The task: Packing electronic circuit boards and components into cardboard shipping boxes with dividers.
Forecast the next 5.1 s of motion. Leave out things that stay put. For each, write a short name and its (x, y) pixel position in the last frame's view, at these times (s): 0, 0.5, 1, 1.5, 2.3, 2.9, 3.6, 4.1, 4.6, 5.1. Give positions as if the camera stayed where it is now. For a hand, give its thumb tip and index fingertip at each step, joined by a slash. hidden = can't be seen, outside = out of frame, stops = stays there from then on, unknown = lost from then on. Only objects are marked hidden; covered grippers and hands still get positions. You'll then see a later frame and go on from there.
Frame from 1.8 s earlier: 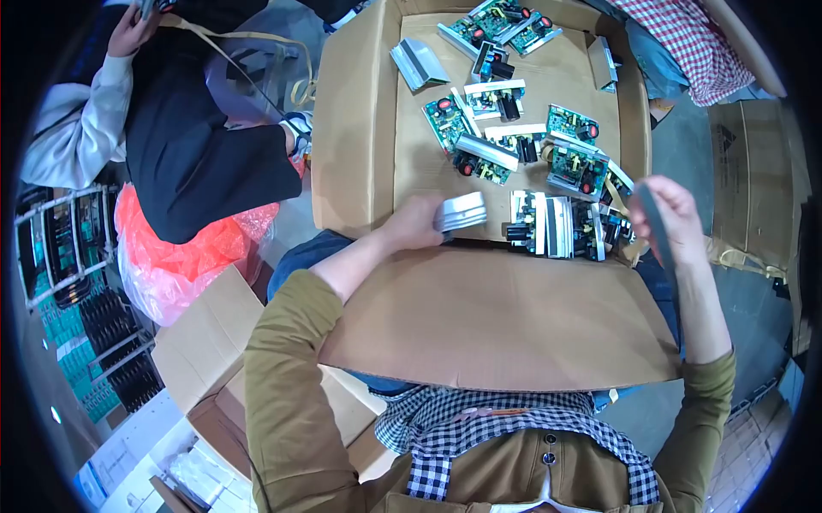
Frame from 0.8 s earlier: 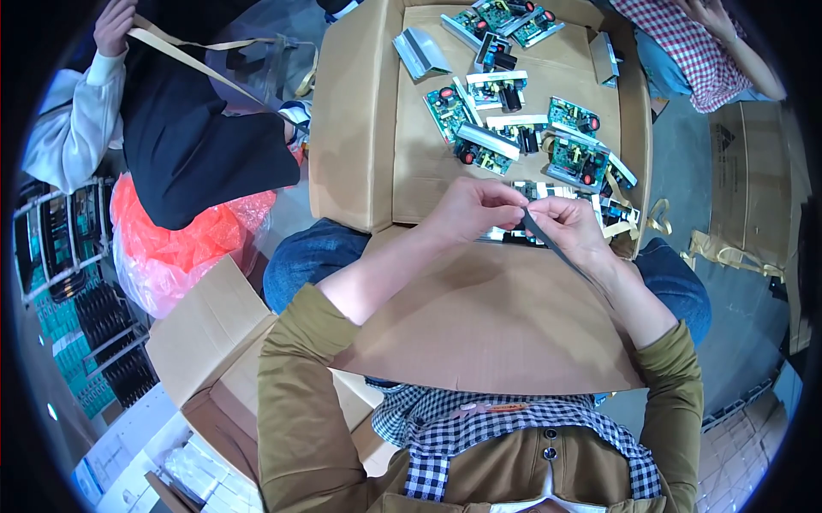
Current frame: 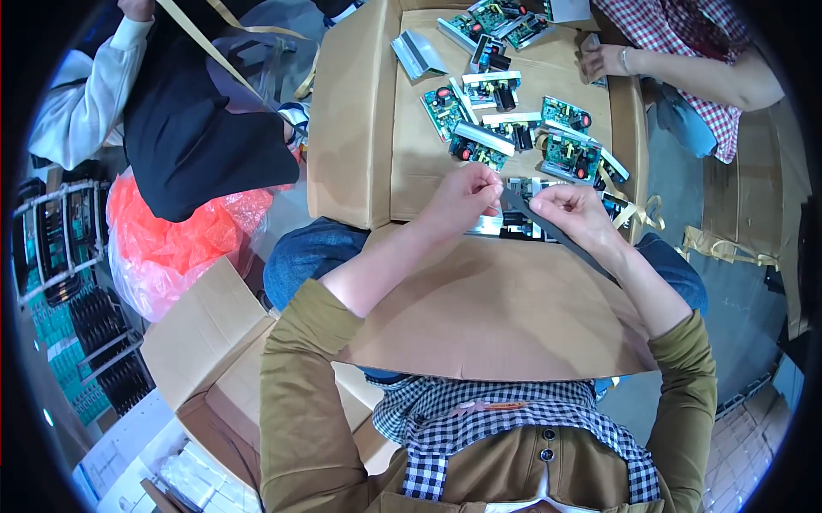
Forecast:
circuit board with silver heat sink: (484, 222) (484, 222) (472, 204) (470, 191) (463, 185) stops
black foam tape strip with yellow backing: (537, 218) (542, 219) (496, 200) (486, 196) (483, 193) (482, 192) (481, 193) (524, 213) (493, 199) (491, 199)
left hand: (500, 189)/(497, 191) (470, 198)/(465, 178) (458, 202)/(448, 197) (465, 200)/(460, 195) (462, 194)/(465, 176) (463, 195)/(465, 176) (464, 186)/(465, 176) stops
right hand: (536, 211)/(535, 209) (522, 200)/(528, 207) (504, 205)/(508, 213) (495, 200)/(499, 211) (481, 193)/(486, 200) (480, 192)/(485, 197) (479, 192)/(488, 198) (547, 208)/(557, 220) (502, 204)/(505, 194) (501, 213)/(517, 216)

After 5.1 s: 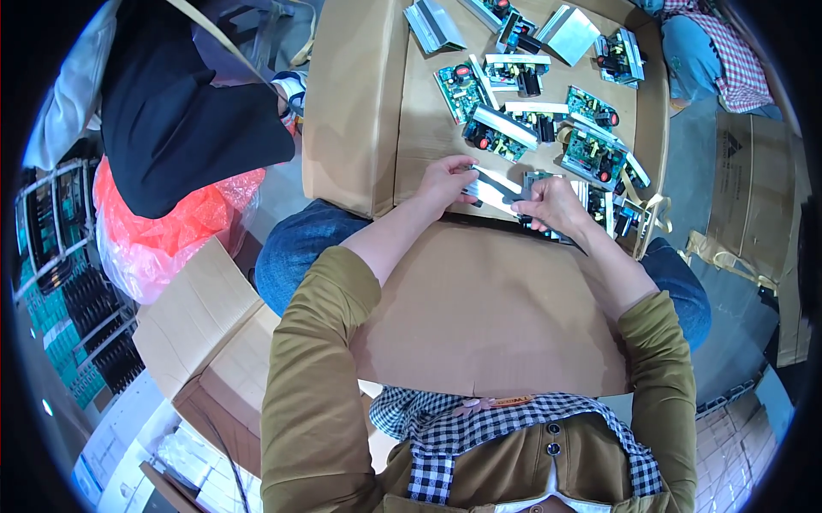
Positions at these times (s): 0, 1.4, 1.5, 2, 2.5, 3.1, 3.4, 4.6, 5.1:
black foam tape strip with yellow backing: (506, 191) (508, 189) (508, 189) (507, 189) (507, 189) (509, 190) (512, 189) (544, 185) (600, 197)
left hand: (476, 174)/(478, 164) (461, 175)/(462, 165) (462, 175)/(463, 165) (462, 175)/(461, 164) (462, 175)/(463, 165) (478, 178)/(462, 170) (489, 183)/(458, 161) (507, 199)/(475, 169) (462, 195)/(448, 172)
right hand: (516, 207)/(533, 212) (522, 193)/(522, 197) (523, 192)/(524, 197) (524, 193)/(525, 198) (524, 193)/(524, 197) (523, 194)/(524, 199) (525, 192)/(525, 197) (548, 180)/(553, 183) (601, 204)/(606, 207)

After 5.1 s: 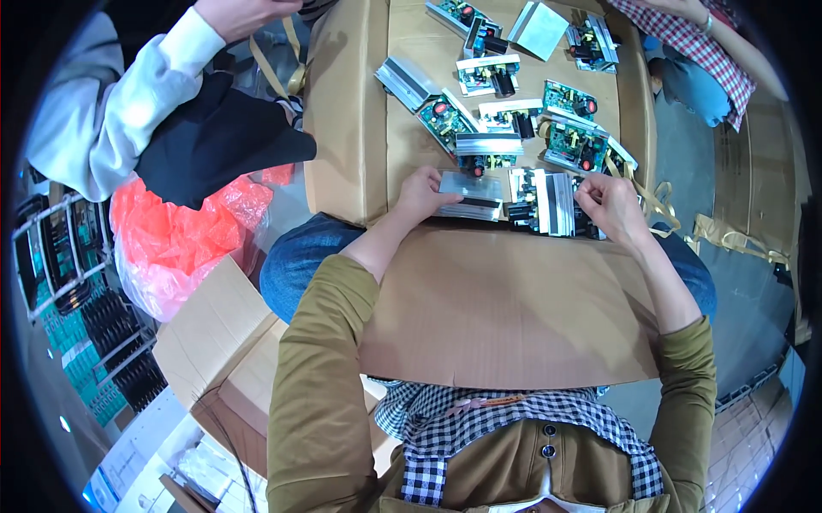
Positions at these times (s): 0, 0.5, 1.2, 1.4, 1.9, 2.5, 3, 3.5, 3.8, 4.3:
circuit board with silver heat sink: (470, 196) (474, 198) (450, 190) (427, 179) (431, 182) (403, 158) stops
black foam tape strip with yellow backing: (582, 187) (605, 176) (612, 174) (609, 177) (612, 172) (645, 179) (638, 188) (573, 196) (529, 209) (525, 230)
circuit board with silver heat sink: (525, 201) (525, 201) (525, 201) (525, 201) (525, 201) (549, 190) (520, 200) (507, 198) (500, 187) (500, 201)
left hand: (454, 201)/(440, 180) (455, 202)/(456, 181) (435, 184)/(435, 174) (422, 168)/(417, 156) (433, 181)/(415, 159) (542, 215)/(547, 210) (523, 204)/(513, 167) (483, 212)/(485, 175) (469, 209)/(472, 182) (474, 210)/(473, 204)
right hand: (583, 193)/(589, 197) (601, 193)/(607, 200) (609, 193)/(613, 199) (607, 194)/(612, 201) (607, 192)/(613, 198) (656, 186)/(656, 194) (623, 201)/(626, 208) (551, 217)/(554, 221) (523, 208)/(529, 213) (528, 234)/(529, 233)

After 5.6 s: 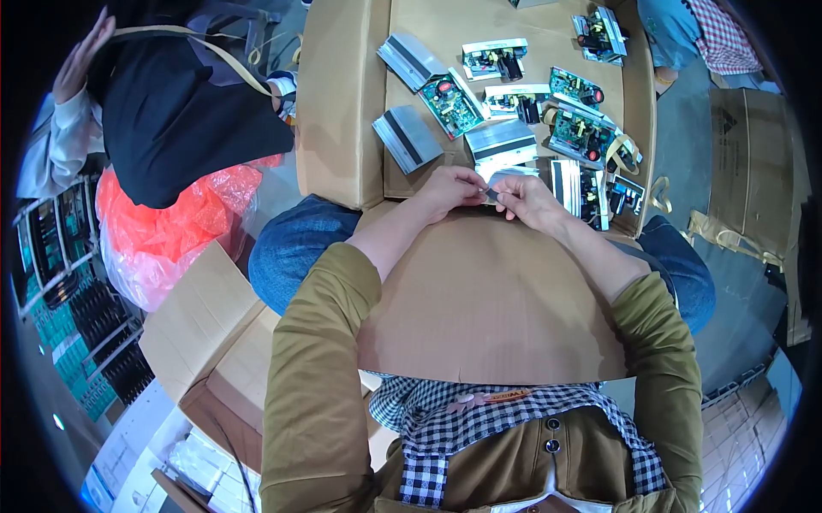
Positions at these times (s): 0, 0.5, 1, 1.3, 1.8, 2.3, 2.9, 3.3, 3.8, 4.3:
black foam tape strip with yellow backing: (492, 196) (490, 198) (500, 203) (497, 184) (482, 189) (483, 187) (490, 193) (508, 197) stops
circuit board with silver heat sink: (509, 180) (509, 180) (509, 180) (497, 181) (495, 179) (495, 178) (494, 184) (498, 186) (491, 186) (490, 185)
left hand: (481, 191)/(483, 185) (485, 192)/(484, 188) (484, 191)/(481, 187) (477, 188)/(471, 174) (475, 197)/(475, 181) (475, 195)/(474, 179) (470, 187)/(467, 181) (468, 185)/(467, 180) (459, 186)/(458, 180) (459, 184)/(457, 179)
right hand: (499, 196)/(495, 200) (491, 195)/(488, 197) (505, 198)/(511, 197) (510, 190)/(509, 195) (494, 190)/(495, 195) (495, 188)/(495, 194) (505, 197)/(512, 204) (529, 203)/(538, 207) (532, 209)/(541, 211) (522, 208)/(528, 206)

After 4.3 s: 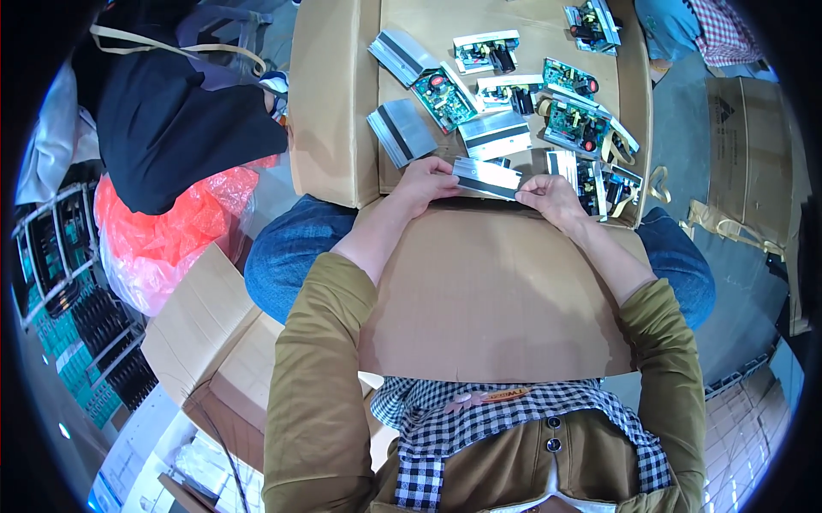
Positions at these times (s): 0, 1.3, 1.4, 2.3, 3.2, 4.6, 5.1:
black foam tape strip with yellow backing: (505, 191) (504, 193) (504, 194) (503, 188) (499, 182) (695, 178) (702, 169)
circuit board with silver heat sink: (487, 178) (487, 182) (487, 183) (482, 179) (485, 172) (477, 164) (478, 163)
right hand: (519, 200)/(526, 199) (522, 200)/(525, 199) (522, 200)/(524, 199) (507, 191)/(509, 188) (497, 186)/(514, 177) (694, 168)/(695, 176) (708, 153)/(709, 164)

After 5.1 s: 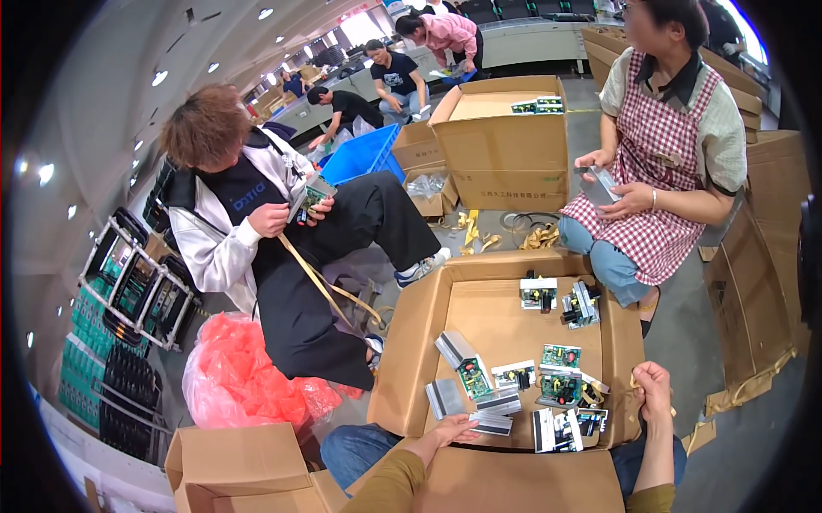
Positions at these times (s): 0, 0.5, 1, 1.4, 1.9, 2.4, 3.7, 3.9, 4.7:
black foam tape strip with yellow backing: (633, 382) (634, 392) (630, 386) (624, 393) (610, 413) (570, 501) outside outside outside
circuit board with silver heat sink: (491, 423) (483, 435) (476, 329) (486, 320) (474, 330) (474, 330) (474, 330) hidden hidden
large open cardboard box: (509, 372) (509, 372) (509, 372) (509, 372) (509, 372) (505, 378) (507, 452) (507, 456) (507, 463)
left hand: (476, 421)/(477, 420) (469, 429)/(472, 427) (461, 337)/(463, 335) (474, 324)/(475, 325) (490, 395)/(495, 375) (470, 511)/(503, 500) outside outside outside
right hand: (637, 368)/(639, 375) (639, 376)/(641, 382) (634, 372)/(636, 377) (625, 381)/(628, 385) (611, 404)/(613, 407) outside/(563, 502) outside outside outside

